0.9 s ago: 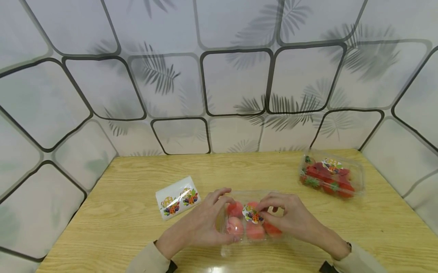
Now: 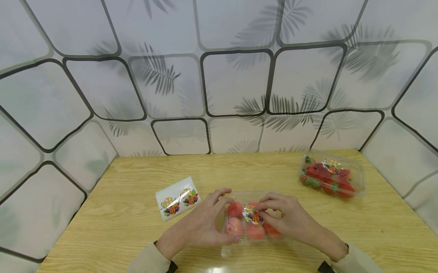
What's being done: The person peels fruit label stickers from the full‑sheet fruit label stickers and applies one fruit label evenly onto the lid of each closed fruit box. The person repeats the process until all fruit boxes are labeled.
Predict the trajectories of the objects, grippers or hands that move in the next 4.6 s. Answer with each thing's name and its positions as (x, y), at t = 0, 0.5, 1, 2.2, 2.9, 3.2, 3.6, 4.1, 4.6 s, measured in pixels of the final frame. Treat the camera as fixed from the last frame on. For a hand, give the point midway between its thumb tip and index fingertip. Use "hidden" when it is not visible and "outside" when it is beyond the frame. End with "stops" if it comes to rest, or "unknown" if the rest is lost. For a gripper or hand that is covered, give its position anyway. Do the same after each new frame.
right hand: (255, 213) (256, 212) (256, 211) (259, 199) (257, 198) (254, 199) (254, 195) (251, 198) (255, 195)

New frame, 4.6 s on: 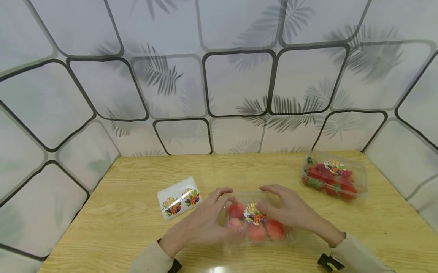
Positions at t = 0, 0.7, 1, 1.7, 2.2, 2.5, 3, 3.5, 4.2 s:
clear plastic box of peaches: (257, 218) (257, 219) (257, 219) (258, 218) (261, 210) (262, 201) (261, 187) (256, 178) hidden
round colorful fruit label sticker: (255, 214) (255, 214) (255, 214) (256, 214) (259, 205) (261, 194) (258, 180) (254, 173) hidden
left hand: (241, 215) (242, 196) (233, 194) (227, 210) (214, 212) (196, 215) (184, 205) (178, 200) unknown
right hand: (257, 196) (259, 194) (268, 189) (277, 201) (282, 195) (283, 187) (281, 175) (275, 166) unknown

